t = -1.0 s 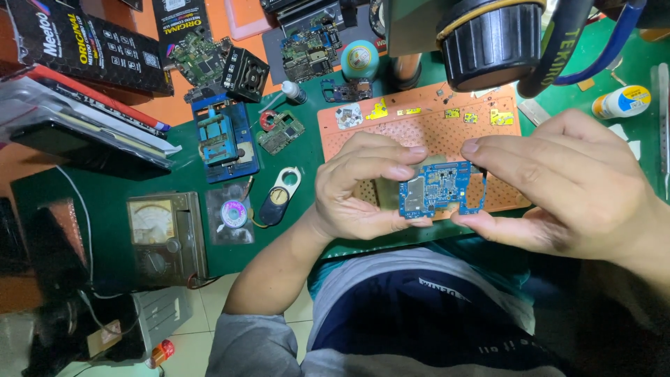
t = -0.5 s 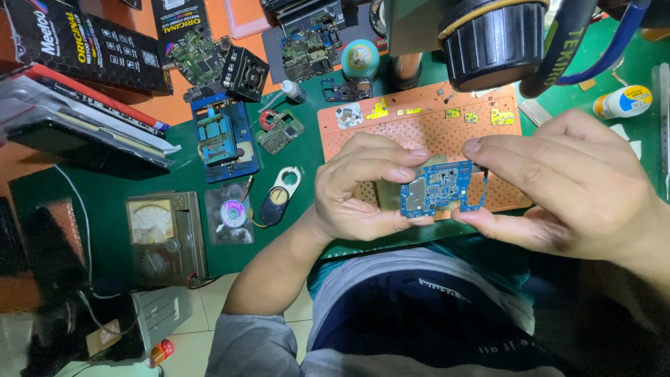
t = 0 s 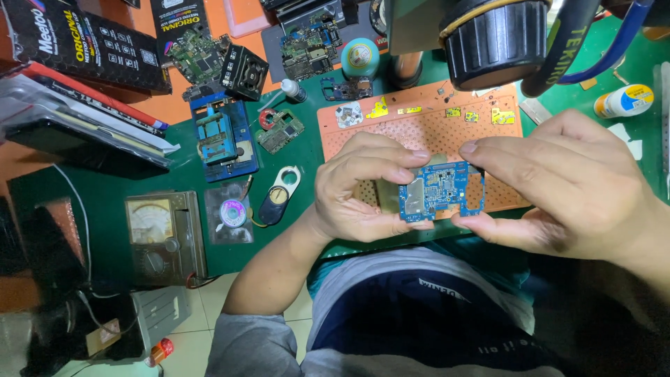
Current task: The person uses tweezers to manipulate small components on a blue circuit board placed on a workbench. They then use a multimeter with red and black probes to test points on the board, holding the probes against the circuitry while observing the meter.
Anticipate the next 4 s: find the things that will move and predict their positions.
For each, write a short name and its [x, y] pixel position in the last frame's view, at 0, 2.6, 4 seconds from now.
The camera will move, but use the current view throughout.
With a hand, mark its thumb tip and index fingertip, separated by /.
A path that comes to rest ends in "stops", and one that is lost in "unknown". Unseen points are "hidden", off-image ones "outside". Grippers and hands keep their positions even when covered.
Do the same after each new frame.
blue circuit board: [442, 192] [415, 194] [396, 194]
metal tweezers with red grip: [666, 126] hidden [490, 220]
left hand: [435, 228]/[408, 175] [409, 206]/[414, 183] [407, 197]/[385, 212]

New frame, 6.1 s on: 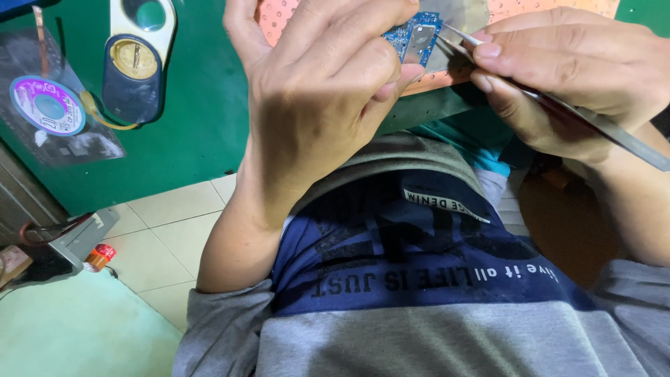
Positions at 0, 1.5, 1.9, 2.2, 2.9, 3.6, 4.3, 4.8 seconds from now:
metal tweezers with red grip: [560, 102] [544, 109] [549, 110] [553, 107] [561, 106] [545, 109] [557, 108] [548, 108]
left hand: [420, 45]/[364, 93] [410, 44]/[366, 85] [413, 46]/[369, 83] [421, 49]/[369, 85] [421, 51]/[370, 86] [414, 48]/[367, 83] [431, 54]/[367, 84] [432, 62]/[369, 82]
right hand: [478, 72]/[481, 54] [480, 78]/[474, 65] [483, 82]/[476, 70] [478, 74]/[477, 66] [477, 75]/[479, 59] [490, 76]/[488, 57] [480, 78]/[481, 62] [478, 84]/[474, 66]

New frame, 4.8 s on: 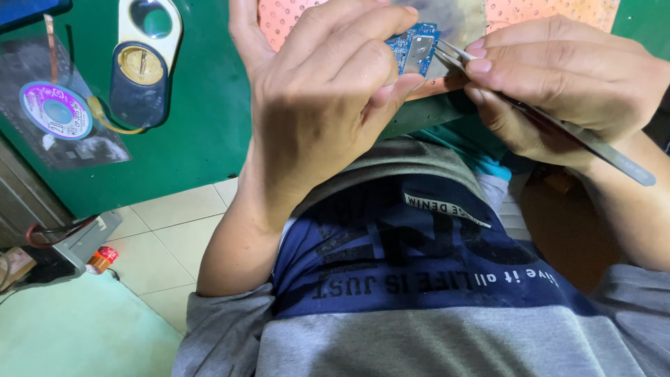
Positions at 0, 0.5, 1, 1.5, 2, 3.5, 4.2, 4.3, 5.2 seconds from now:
metal tweezers with red grip: [545, 114] [559, 113] [549, 111] [556, 112] [562, 105] [568, 101] [569, 95] [571, 87] [605, 104]
left hand: [432, 70]/[370, 89] [426, 66]/[369, 93] [424, 62]/[372, 86] [426, 61]/[370, 88] [430, 60]/[373, 87] [429, 60]/[377, 86] [431, 62]/[377, 84] [443, 70]/[381, 78] [391, 67]/[389, 65]
right hand: [477, 90]/[473, 73] [478, 84]/[485, 66] [474, 87]/[474, 70] [479, 87]/[482, 65] [483, 81]/[491, 60] [491, 79]/[504, 54] [495, 83]/[515, 52] [509, 84]/[530, 48] [589, 79]/[541, 106]

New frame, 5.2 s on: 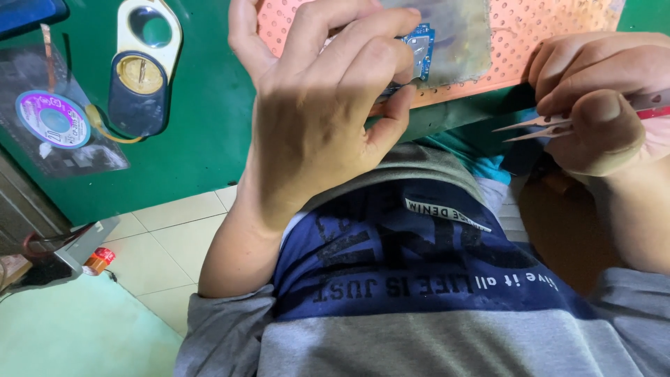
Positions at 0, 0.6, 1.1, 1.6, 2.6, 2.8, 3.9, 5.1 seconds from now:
blue circuit board: [406, 50] [407, 52] [444, 42] [483, 73] [492, 87] [496, 104] hidden hidden
metal tweezers with red grip: [607, 115] [607, 108] outside outside outside outside hidden hidden
left hand: [395, 78]/[394, 77] [399, 62]/[394, 82] [440, 67]/[413, 64] [454, 88]/[444, 55] [459, 94]/[446, 73] [454, 97]/[443, 82] unknown
right hand: [592, 92]/[543, 115] [594, 92]/[529, 107] [598, 98]/[544, 126] outside outside outside unknown

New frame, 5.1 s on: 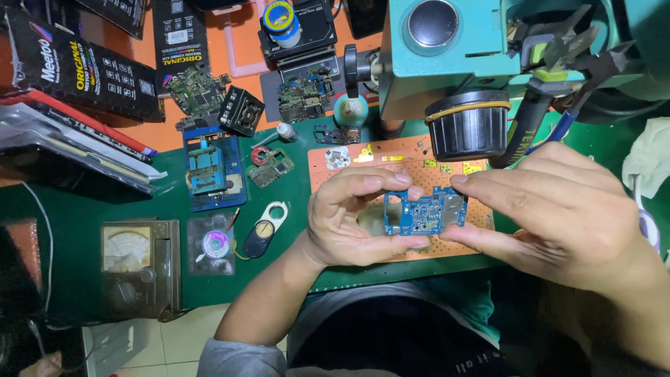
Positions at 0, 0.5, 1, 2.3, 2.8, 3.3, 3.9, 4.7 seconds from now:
blue circuit board: [424, 213] [408, 223] [402, 228] [378, 242] [378, 242] [387, 226] [389, 221] [389, 221]
red multimeter probe: hidden hidden hidden [443, 366] outside [451, 344] [414, 371] [441, 293]
black multimeter probe: hidden hidden hidden [417, 357] [481, 357] [438, 321] [404, 356] [318, 260]
left hand: [424, 247]/[377, 181] [432, 273]/[373, 221] outside/[289, 348] outside [375, 275]/[363, 238] [379, 254]/[388, 225] [372, 324]/[383, 315] [346, 260]/[339, 250]

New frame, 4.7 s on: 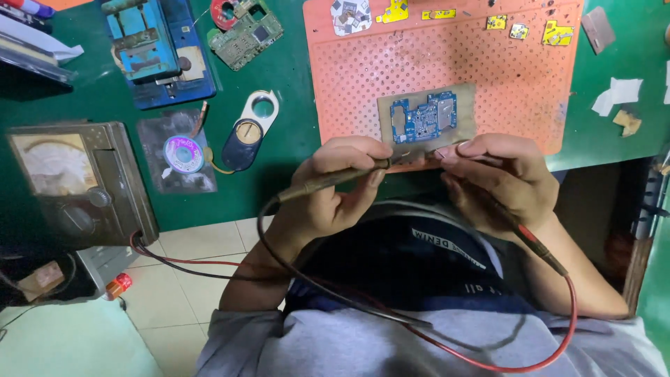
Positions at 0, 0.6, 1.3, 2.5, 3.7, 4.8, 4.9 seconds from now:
red multimeter probe: [505, 215] [476, 192] [467, 187] [472, 188] [468, 195] [471, 200] [472, 199]
black multimeter probe: [337, 177] [353, 179] [353, 183] [356, 177] [360, 178] [348, 168] [344, 166]
left hand: [378, 176]/[368, 162] [388, 167]/[381, 151] [389, 168]/[380, 154] [389, 167]/[382, 151] [381, 174]/[377, 162] [381, 165]/[373, 150] [381, 163]/[373, 150]
right hand: [451, 173]/[453, 162] [436, 174]/[436, 160] [427, 164]/[432, 153] [428, 169]/[433, 156] [434, 180]/[440, 164] [430, 178]/[434, 163] [430, 176]/[433, 163]

